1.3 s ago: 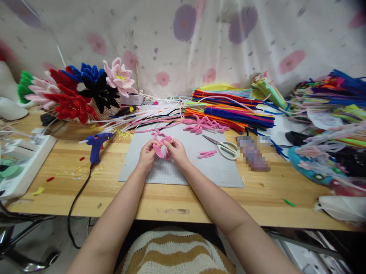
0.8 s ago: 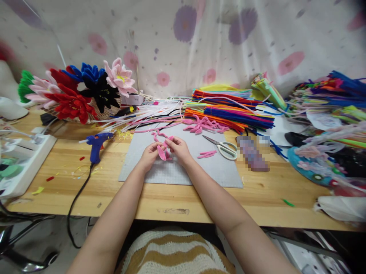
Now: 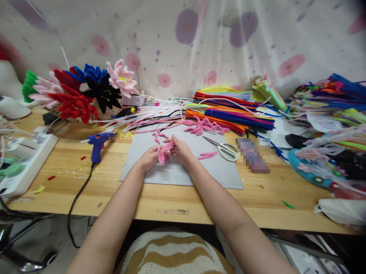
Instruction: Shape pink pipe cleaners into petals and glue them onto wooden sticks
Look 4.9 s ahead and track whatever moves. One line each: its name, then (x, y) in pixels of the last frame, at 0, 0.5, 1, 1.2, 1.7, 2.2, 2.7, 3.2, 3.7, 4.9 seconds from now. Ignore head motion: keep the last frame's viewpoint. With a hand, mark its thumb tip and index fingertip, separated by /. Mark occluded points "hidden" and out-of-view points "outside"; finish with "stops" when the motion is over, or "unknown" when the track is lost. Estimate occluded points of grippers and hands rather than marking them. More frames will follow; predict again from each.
pink pipe cleaner petal: (161, 156) (158, 145) (167, 156) stops
pink pipe cleaner petal: hidden (153, 135) (151, 141) (151, 140) (150, 135) (153, 139) (161, 144) (159, 146) (150, 142) (148, 143)
pink pipe cleaner petal: (169, 146) (172, 142) (176, 139) (171, 139) (176, 142) (172, 147) (169, 147) (168, 148) (170, 146) (166, 145)
left hand: (167, 150)/(165, 154) (158, 141)/(158, 141) (152, 146)/(151, 145) (144, 145)/(139, 140) (151, 139)/(150, 140) (151, 140)/(150, 141) (165, 147)/(163, 140) (165, 146)/(165, 143) (155, 141)/(152, 137) (168, 150)/(164, 151)
right hand: (172, 134)/(166, 141) (156, 150)/(159, 149) (176, 140)/(174, 139) (174, 143)/(169, 140) (173, 142)/(176, 139) (170, 142)/(171, 140) (166, 140)/(167, 142) (166, 139)/(167, 143) (171, 138)/(165, 137) (164, 143)/(169, 146)

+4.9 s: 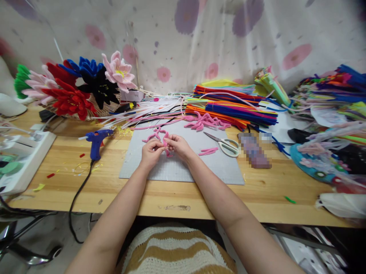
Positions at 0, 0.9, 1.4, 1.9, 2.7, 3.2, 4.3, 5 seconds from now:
pink pipe cleaner petal: (168, 152) (168, 152) (168, 152) (168, 152) (166, 150) (169, 142) (164, 141) (166, 139)
pink pipe cleaner petal: (166, 141) (165, 139) (165, 138) (165, 138) (151, 131) (153, 137) hidden hidden
left hand: (168, 146)/(164, 148) (165, 143)/(161, 147) (163, 143)/(161, 145) (167, 145)/(163, 147) (152, 137)/(150, 137) (154, 143)/(153, 136) (165, 144)/(161, 148) (165, 144)/(161, 147)
right hand: (164, 139)/(169, 143) (164, 138)/(169, 142) (165, 136)/(171, 143) (166, 135)/(170, 142) (163, 150)/(169, 149) (167, 140)/(169, 141) stops

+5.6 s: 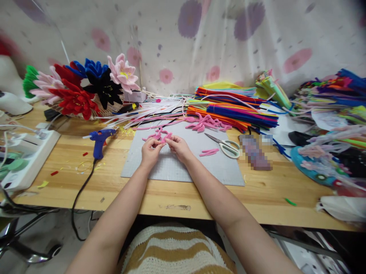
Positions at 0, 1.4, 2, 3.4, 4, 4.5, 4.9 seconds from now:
pink pipe cleaner petal: (164, 132) (173, 145) (170, 146) (165, 143) (165, 139) stops
left hand: (164, 142)/(160, 147) (171, 147)/(171, 147) (173, 149)/(172, 149) (168, 141)/(167, 141) stops
right hand: (165, 139)/(172, 143) (177, 142)/(178, 144) (168, 142)/(170, 145) (167, 146)/(168, 148) (167, 141)/(170, 144) stops

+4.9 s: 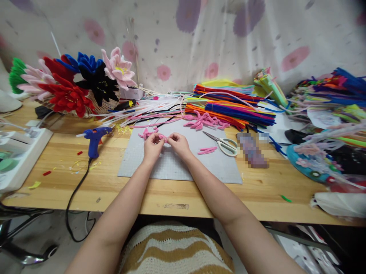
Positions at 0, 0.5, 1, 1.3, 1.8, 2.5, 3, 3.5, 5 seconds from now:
pink pipe cleaner petal: (162, 138) (162, 137) (174, 133) (174, 135) (174, 136) (173, 137) (173, 136) (173, 135) (170, 136)
left hand: (166, 139)/(163, 137) (163, 136)/(161, 133) (152, 138)/(152, 129) (150, 133)/(151, 129) (163, 139)/(166, 137) (173, 138)/(168, 130) (172, 137)/(167, 129) (175, 135)/(171, 131) (173, 132)/(167, 129)
right hand: (167, 139)/(168, 142) (167, 142)/(167, 142) (175, 138)/(176, 135) (176, 136)/(178, 133) (172, 137)/(172, 143) (172, 139)/(174, 142) (174, 137)/(175, 140) (174, 137)/(174, 140) (171, 140)/(172, 140)

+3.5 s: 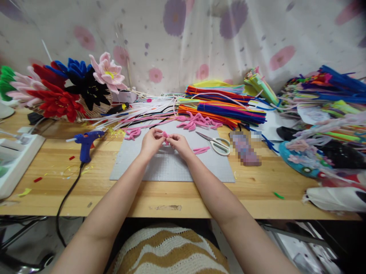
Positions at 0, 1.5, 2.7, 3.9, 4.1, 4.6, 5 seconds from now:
pink pipe cleaner petal: (165, 137) (162, 138) (166, 135) (158, 136) (163, 128) (163, 137) (163, 137)
pink pipe cleaner petal: hidden hidden (130, 132) (120, 134) (123, 134) (126, 134) (129, 134)
short pink pipe cleaner piece: (201, 148) (201, 148) (199, 148) (196, 146) (196, 146) (196, 146) (191, 144)
short pink pipe cleaner piece: (201, 151) (201, 151) (197, 152) (196, 148) (196, 148) (196, 148) (192, 146)
left hand: (167, 137)/(163, 133) (164, 133)/(159, 131) (151, 131)/(150, 122) (122, 138)/(119, 130) (128, 139)/(124, 131) (144, 138)/(140, 132) (135, 139)/(132, 135)
right hand: (166, 139)/(167, 141) (163, 142)/(164, 142) (200, 150)/(197, 148) (157, 136)/(161, 133) (162, 131)/(164, 129) (165, 137)/(169, 129) (191, 138)/(191, 132)

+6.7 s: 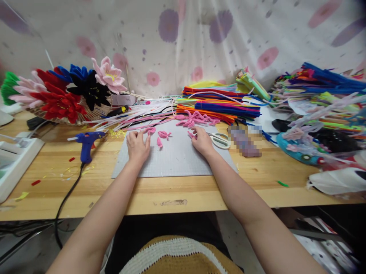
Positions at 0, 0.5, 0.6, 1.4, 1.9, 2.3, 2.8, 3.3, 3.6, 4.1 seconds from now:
pink pipe cleaner petal: (160, 143) (158, 140) (150, 135) (148, 137) stops
short pink pipe cleaner piece: (191, 135) (189, 135) (190, 137) (175, 141) (182, 141) (180, 141) (179, 136) (177, 139) (176, 140) (173, 142)
short pink pipe cleaner piece: (192, 137) (190, 138) (191, 140) (170, 149) (169, 148) (168, 148) (168, 146) (169, 153) (169, 150) (169, 150)
left hand: (149, 137)/(145, 131) (158, 145)/(159, 143) (152, 143)/(154, 142) (173, 142)/(169, 140) (169, 143)/(167, 139) (169, 143)/(169, 139) (172, 143)/(169, 140) (174, 151)/(173, 147) (172, 150)/(171, 143) (170, 146)/(168, 139)
right hand: (196, 138)/(191, 129) (190, 135)/(191, 129) (190, 135)/(192, 129) (175, 146)/(174, 137) (187, 144)/(182, 138) (180, 144)/(181, 142) (176, 139)/(180, 136) (176, 141)/(179, 136) (175, 142)/(176, 139) (175, 144)/(171, 143)

